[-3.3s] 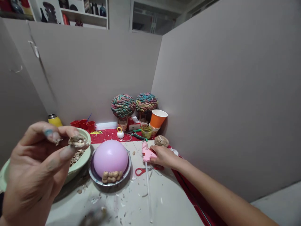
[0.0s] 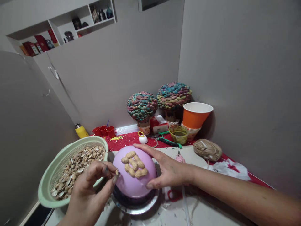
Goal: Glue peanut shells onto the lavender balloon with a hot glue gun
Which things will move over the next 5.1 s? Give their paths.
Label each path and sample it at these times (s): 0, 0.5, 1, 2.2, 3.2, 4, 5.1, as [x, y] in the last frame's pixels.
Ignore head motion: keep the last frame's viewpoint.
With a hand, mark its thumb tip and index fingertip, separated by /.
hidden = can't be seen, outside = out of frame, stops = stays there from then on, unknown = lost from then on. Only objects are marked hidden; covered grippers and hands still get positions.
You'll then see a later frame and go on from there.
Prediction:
lavender balloon with peanut shells: [135, 172] [134, 173] [135, 172] [135, 175] [132, 180] [131, 179] [133, 177]
peanut shell: [116, 172] [119, 170] [122, 169] [122, 171] [124, 172] stops
left hand: [112, 177]/[109, 178] [112, 185]/[122, 184] [114, 184]/[125, 183] [116, 177]/[120, 172] [123, 174]/[123, 172] [123, 177]/[123, 173] [120, 179]/[126, 177]
right hand: [148, 191]/[134, 145] [147, 190]/[133, 145] [148, 189]/[134, 146] [150, 194]/[133, 150] [136, 184]/[124, 169] stops

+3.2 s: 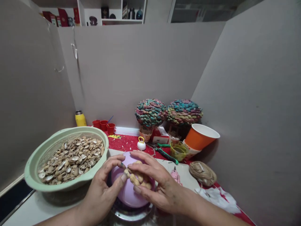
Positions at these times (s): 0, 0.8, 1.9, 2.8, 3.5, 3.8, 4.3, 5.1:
left hand: [125, 173]/[124, 171] [123, 176]/[125, 172] [120, 177]/[130, 177] unknown
right hand: [137, 187]/[128, 168] [139, 186]/[130, 168] [139, 185]/[131, 166] [136, 179]/[128, 161] [134, 194]/[128, 156] [133, 187]/[132, 148] [134, 181]/[136, 149] [137, 192]/[135, 158]

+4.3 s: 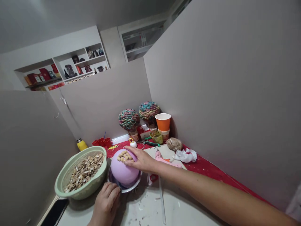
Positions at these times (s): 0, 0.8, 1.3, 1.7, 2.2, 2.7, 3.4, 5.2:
peanut shell: [119, 159] [120, 164] [118, 165] [119, 164] [119, 164] [120, 162] [121, 163] hidden
left hand: [117, 194]/[123, 190] [115, 161]/[112, 153] [113, 162]/[113, 155] [114, 161]/[114, 155] [116, 163]/[116, 164] [116, 162]/[116, 166] [117, 165]/[120, 163] unknown
right hand: [124, 165]/[123, 148] [128, 170]/[124, 153] [126, 170]/[122, 154] [127, 168]/[122, 154] [127, 166]/[123, 154] [127, 165]/[125, 155] [124, 164]/[121, 155] [123, 163]/[119, 155]

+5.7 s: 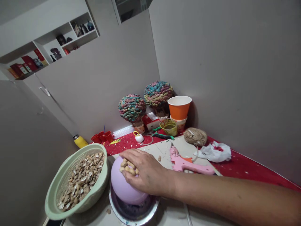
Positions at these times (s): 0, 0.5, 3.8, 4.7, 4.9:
lavender balloon with peanut shells: [129, 180] [130, 179] [127, 186] stops

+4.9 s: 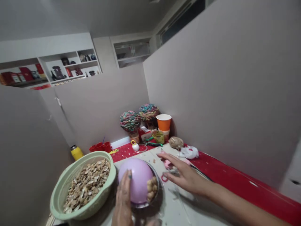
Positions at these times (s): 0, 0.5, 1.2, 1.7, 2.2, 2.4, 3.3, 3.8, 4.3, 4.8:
pink hot glue gun: [169, 163] [169, 163] [169, 163] [169, 163] [169, 163] [169, 163] [169, 163] [169, 163] [170, 163] [185, 142]
lavender balloon with peanut shells: [136, 181] [136, 179] [133, 176] [137, 180] [137, 180] [137, 179] [136, 183] [138, 182] [140, 184] [139, 187]
left hand: [146, 208]/[128, 175] [147, 200]/[126, 173] [137, 190]/[117, 172] [135, 190]/[122, 172] [135, 190]/[121, 171] [136, 192]/[122, 172] [126, 188]/[117, 174] [126, 187]/[118, 173] [128, 191]/[120, 176] [127, 193]/[118, 177]
right hand: [164, 172]/[157, 156] [161, 191]/[144, 158] [152, 182]/[142, 156] [156, 183]/[144, 159] [155, 188]/[144, 159] [155, 185]/[144, 158] [157, 174]/[147, 165] [169, 157]/[163, 153] [174, 168]/[172, 162] [177, 148]/[174, 151]

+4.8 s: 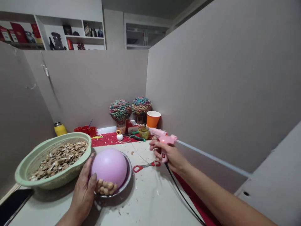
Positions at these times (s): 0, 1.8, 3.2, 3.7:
pink hot glue gun: [164, 139] [160, 150] [143, 155] hidden
lavender balloon with peanut shells: [109, 170] [109, 169] [113, 160] [110, 163]
left hand: [94, 173]/[92, 158] [103, 221]/[88, 183] [111, 182]/[101, 153] [108, 180]/[96, 155]
right hand: [153, 143]/[151, 145] [150, 150]/[148, 158] [136, 156]/[133, 162] unknown

